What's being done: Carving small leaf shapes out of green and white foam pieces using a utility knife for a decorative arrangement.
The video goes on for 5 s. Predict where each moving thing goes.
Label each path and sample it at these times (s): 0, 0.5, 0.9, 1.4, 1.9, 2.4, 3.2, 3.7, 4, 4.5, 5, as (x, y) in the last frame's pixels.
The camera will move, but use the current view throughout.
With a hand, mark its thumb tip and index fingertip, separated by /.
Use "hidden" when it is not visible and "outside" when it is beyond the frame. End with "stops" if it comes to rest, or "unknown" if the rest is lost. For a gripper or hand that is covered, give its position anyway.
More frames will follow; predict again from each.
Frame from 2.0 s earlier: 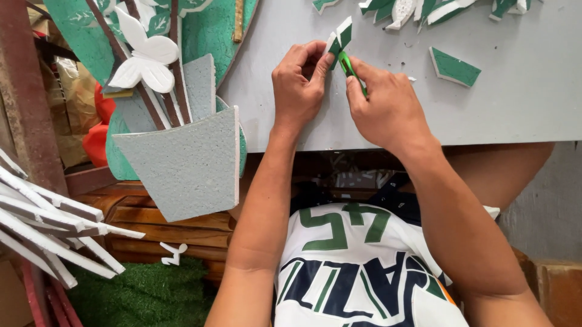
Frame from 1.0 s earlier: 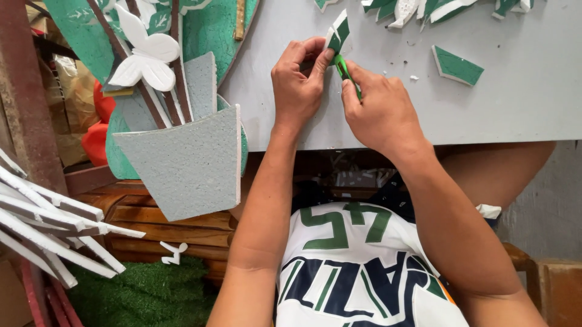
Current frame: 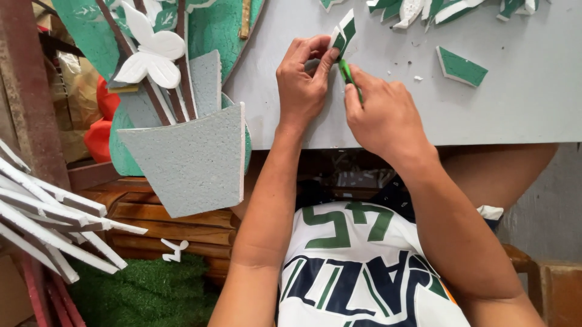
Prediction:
green utility knife: (348, 74) (378, 94) (366, 93) (364, 91) (359, 89) (357, 89) (356, 86) (354, 91) (354, 85) (397, 93) (370, 24)
curved green foam leaf piece: (343, 35) (328, 32) (328, 34) (327, 34) (325, 34) (326, 34) (327, 33) (326, 32) (330, 32) (329, 37) (312, 37)
left hand: (336, 51)/(332, 41) (332, 47)/(315, 26) (334, 47)/(325, 33) (338, 51)/(326, 33) (335, 51)/(323, 30) (333, 51)/(320, 28) (333, 51)/(320, 25) (334, 55)/(315, 21) (336, 57)/(318, 20) (340, 57)/(312, 14) (325, 51)/(305, 25)
right hand: (352, 88)/(346, 86) (381, 90)/(373, 76) (369, 86)/(354, 76) (368, 83)/(347, 75) (360, 82)/(345, 76) (358, 82)/(344, 76) (357, 79)/(342, 66) (355, 84)/(341, 72) (355, 78)/(339, 68) (399, 93)/(389, 80) (359, 38)/(375, 44)

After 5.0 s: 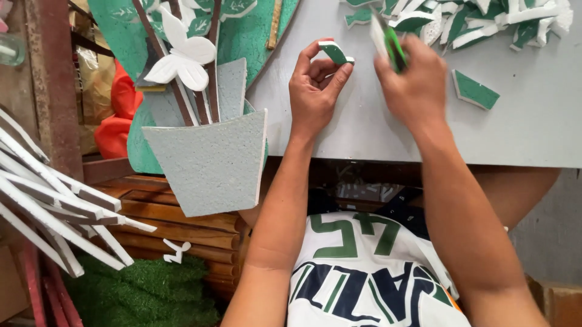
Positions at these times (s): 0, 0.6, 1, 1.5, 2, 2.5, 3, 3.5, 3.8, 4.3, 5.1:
green utility knife: (392, 45) (393, 56) (403, 54) (408, 25) (412, 40) (415, 55) (418, 70) (405, 101) (388, 89) (384, 87) (380, 78)
curved green foam leaf piece: (335, 53) (345, 64) (353, 68) (361, 33) (382, 7) stops
left hand: (349, 67)/(332, 42) (361, 75)/(337, 59) (368, 80)/(346, 56) (340, 63)/(324, 42) (344, 62)/(343, 55) (347, 63)/(347, 57) (374, 89)/(368, 66) (367, 85)/(364, 61) (367, 84)/(364, 62) (369, 82)/(365, 65) (368, 78)/(366, 69)
right hand: (381, 57)/(395, 64) (371, 65)/(368, 56) (373, 71)/(376, 63) (381, 40)/(383, 30) outside outside (382, 84)/(397, 67) (403, 117)/(401, 91) (385, 108)/(387, 77) (382, 110)/(386, 75) (381, 102)/(389, 71)

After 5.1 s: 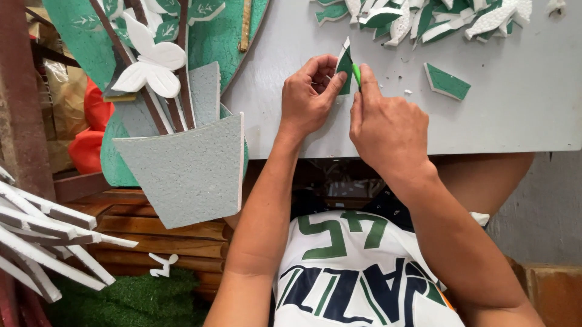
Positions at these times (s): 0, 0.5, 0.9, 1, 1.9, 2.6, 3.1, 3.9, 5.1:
pointed green foam piece: (345, 68) (344, 67) (344, 66) (344, 68) (339, 63) (340, 59) (337, 60) (338, 56) (336, 52)
left hand: (345, 75)/(342, 66) (344, 73)/(341, 65) (344, 75)/(342, 67) (345, 76)/(343, 67) (340, 71)/(338, 64) (342, 73)/(338, 61) (337, 71)/(335, 62) (337, 69)/(334, 59) (334, 70)/(329, 56)
right hand: (359, 98)/(365, 67) (362, 96)/(364, 70) (362, 96)/(365, 73) (361, 95)/(365, 75) (357, 93)/(358, 79) (362, 96)/(360, 80) (356, 96)/(356, 83) (356, 94)/(354, 101) (355, 89)/(359, 108)

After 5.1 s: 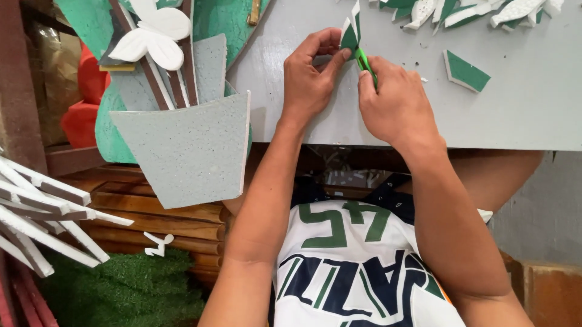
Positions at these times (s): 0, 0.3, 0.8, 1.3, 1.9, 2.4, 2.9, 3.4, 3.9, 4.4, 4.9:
green utility knife: (365, 64) (364, 63) (364, 63) (362, 63) (360, 63) (390, 76) (365, 92) (366, 90) (364, 90) (363, 88) (361, 82)
pointed green foam piece: (351, 31) (350, 29) (351, 30) (349, 31) (349, 31) (342, 27) (338, 18) (339, 22) (339, 23) stops
left hand: (348, 51)/(343, 35) (347, 50)/(343, 36) (348, 51)/(344, 37) (348, 50)/(343, 38) (347, 49)/(344, 38) (342, 44)/(334, 29) (345, 43)/(329, 21) stops
right hand: (369, 72)/(371, 94) (370, 73)/(373, 95) (369, 72)/(373, 93) (369, 74)/(372, 96) (366, 75)/(368, 95) (398, 92)/(381, 91) (369, 82)/(348, 77) (369, 80)/(346, 73) (368, 80)/(346, 74) (366, 78)/(344, 73) (363, 71)/(341, 67)

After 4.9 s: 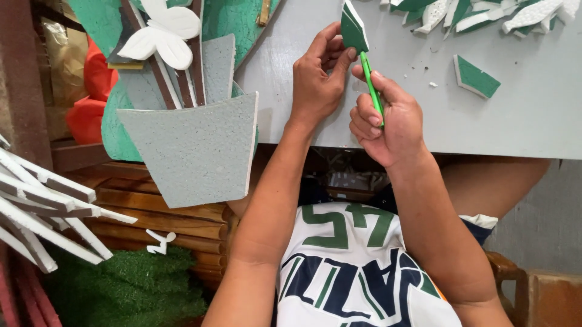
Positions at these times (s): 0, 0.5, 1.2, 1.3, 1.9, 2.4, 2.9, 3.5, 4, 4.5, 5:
green utility knife: (371, 86) (370, 88) (414, 42) (389, 27) (426, 95) (401, 32) (392, 108) (383, 74) (384, 70) (383, 66) (380, 63)
pointed green foam piece: (354, 29) (355, 28) (353, 28) (353, 27) (351, 35) (377, 44) (364, 38) (365, 38) (363, 40) stops
left hand: (355, 52)/(345, 25) (355, 52)/(345, 24) (351, 49)/(337, 19) (351, 47)/(339, 20) (353, 51)/(340, 4) (361, 53)/(353, 55) (354, 53)/(354, 31) (360, 54)/(358, 30) (357, 56)/(355, 32) (356, 57)/(356, 37) (353, 56)/(355, 40)
right hand: (374, 75)/(352, 71) (372, 76)/(350, 72) (392, 63)/(393, 51) (364, 49)/(378, 39) (395, 106)/(398, 107) (377, 49)/(373, 43) (397, 121)/(380, 105) (387, 88)/(382, 68) (387, 81)/(383, 64) (386, 78)/(381, 62) (383, 73)/(377, 59)

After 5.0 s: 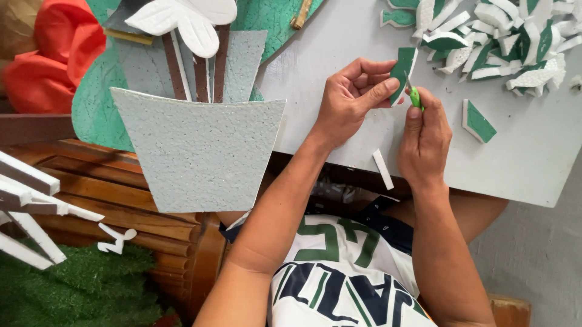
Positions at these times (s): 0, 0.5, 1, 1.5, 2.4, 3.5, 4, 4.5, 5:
green utility knife: (415, 96) (417, 145) (421, 138) (420, 137) (419, 137) (420, 129) (421, 129) (422, 133) (424, 125)
pointed green foam piece: (403, 73) (403, 67) (411, 75) (409, 76) (410, 79) stops
left hand: (395, 85)/(396, 68) (402, 85)/(397, 65) (409, 89)/(405, 72) (406, 90)/(404, 73) (406, 92)/(403, 75) (408, 93)/(405, 77) (407, 95)/(404, 79) (407, 95)/(406, 80) (408, 96)/(409, 81)
right hand: (418, 107)/(411, 92) (431, 128)/(402, 126) (426, 122)/(406, 117) (426, 119)/(405, 115) (427, 120)/(403, 115) (428, 112)/(403, 104) (428, 109)/(403, 104) (429, 113)/(403, 108) (429, 102)/(403, 101)

